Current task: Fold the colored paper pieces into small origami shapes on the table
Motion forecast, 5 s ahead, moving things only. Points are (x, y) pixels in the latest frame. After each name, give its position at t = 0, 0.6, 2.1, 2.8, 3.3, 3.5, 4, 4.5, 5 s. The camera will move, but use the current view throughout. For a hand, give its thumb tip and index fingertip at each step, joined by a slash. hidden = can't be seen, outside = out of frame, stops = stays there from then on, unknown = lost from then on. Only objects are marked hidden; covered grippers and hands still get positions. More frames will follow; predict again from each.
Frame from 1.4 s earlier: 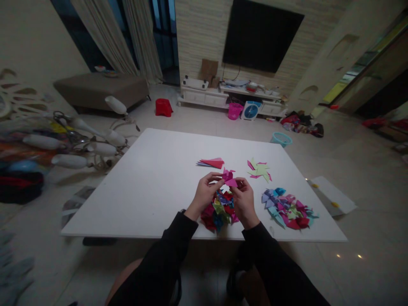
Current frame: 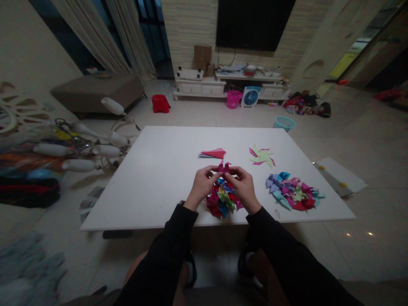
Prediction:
magenta paper crane: (224, 169) (224, 171) (223, 172) (219, 170) (223, 171) (222, 172) (217, 170) (232, 174) (291, 172)
left hand: (224, 173)/(223, 169) (223, 173)/(223, 170) (220, 174)/(216, 167) (216, 173)/(218, 171) (219, 174)/(222, 173) (218, 174)/(221, 173) (215, 173)/(213, 170) (231, 176)/(226, 170) (232, 174)/(226, 171)
right hand: (224, 173)/(225, 170) (223, 174)/(223, 173) (224, 173)/(223, 172) (230, 171)/(234, 165) (229, 172)/(226, 172) (229, 173)/(227, 172) (231, 172)/(232, 167) (238, 173)/(237, 175) (292, 172)/(291, 174)

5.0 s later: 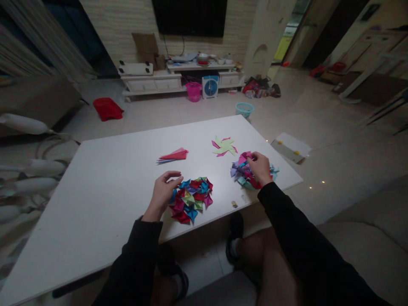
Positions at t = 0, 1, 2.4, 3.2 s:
left hand: (185, 178)/(181, 175) (167, 182)/(168, 182) (176, 196)/(182, 190) (184, 217)/(182, 188)
right hand: (247, 157)/(247, 160) (185, 175)/(181, 168) (202, 189)/(195, 180) (202, 196)/(195, 172)

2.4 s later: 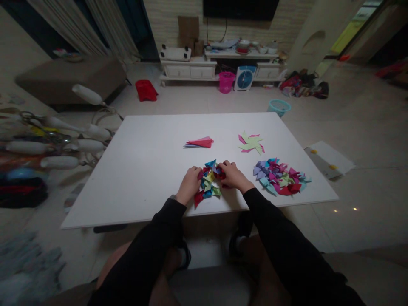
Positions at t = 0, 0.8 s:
left hand: (198, 180)/(204, 176) (201, 200)/(204, 174)

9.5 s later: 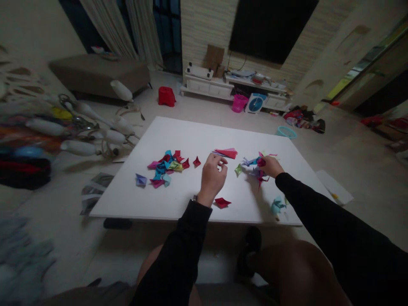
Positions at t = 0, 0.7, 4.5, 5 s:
pile of colorful paper cranes: (256, 167) hidden (160, 167) (160, 167)
left hand: (221, 166)/(227, 165) (208, 159)/(214, 155) (212, 160)/(218, 159) (227, 165)/(234, 164)
right hand: (260, 167)/(259, 165) (206, 155)/(204, 145) (258, 157)/(258, 156) (314, 201)/(319, 196)

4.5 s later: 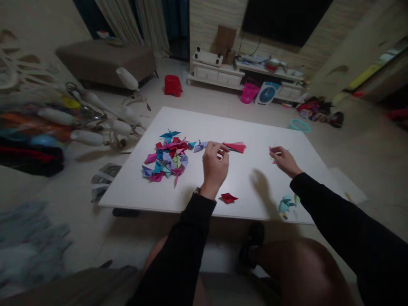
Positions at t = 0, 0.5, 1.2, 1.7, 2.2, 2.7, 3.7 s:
red and pink paper crane bunch: hidden (328, 205) (315, 197) (216, 146) hidden hidden hidden
left hand: (223, 155)/(230, 154) (239, 160)/(247, 160) (236, 160)/(243, 160) (228, 154)/(234, 154) (212, 149)/(217, 148) (215, 150)/(221, 149) (221, 152)/(228, 154)
right hand: (271, 152)/(271, 152) (332, 203)/(337, 197) (314, 196)/(314, 194) (223, 153)/(220, 151) (185, 135)/(184, 126) (273, 160)/(274, 157) (207, 142)/(203, 130)

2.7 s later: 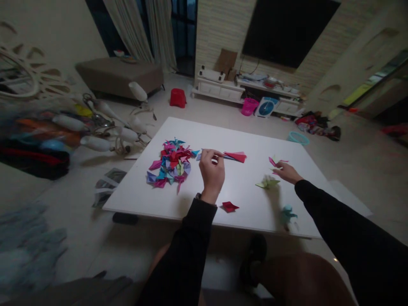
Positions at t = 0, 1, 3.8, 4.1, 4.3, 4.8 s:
left hand: (218, 159)/(223, 158) (223, 161)/(230, 162) (235, 169)/(242, 168) (236, 170)/(243, 171) (243, 173)/(249, 175) (253, 174)/(258, 176)
right hand: (272, 170)/(272, 167) (209, 151)/(206, 140) unknown

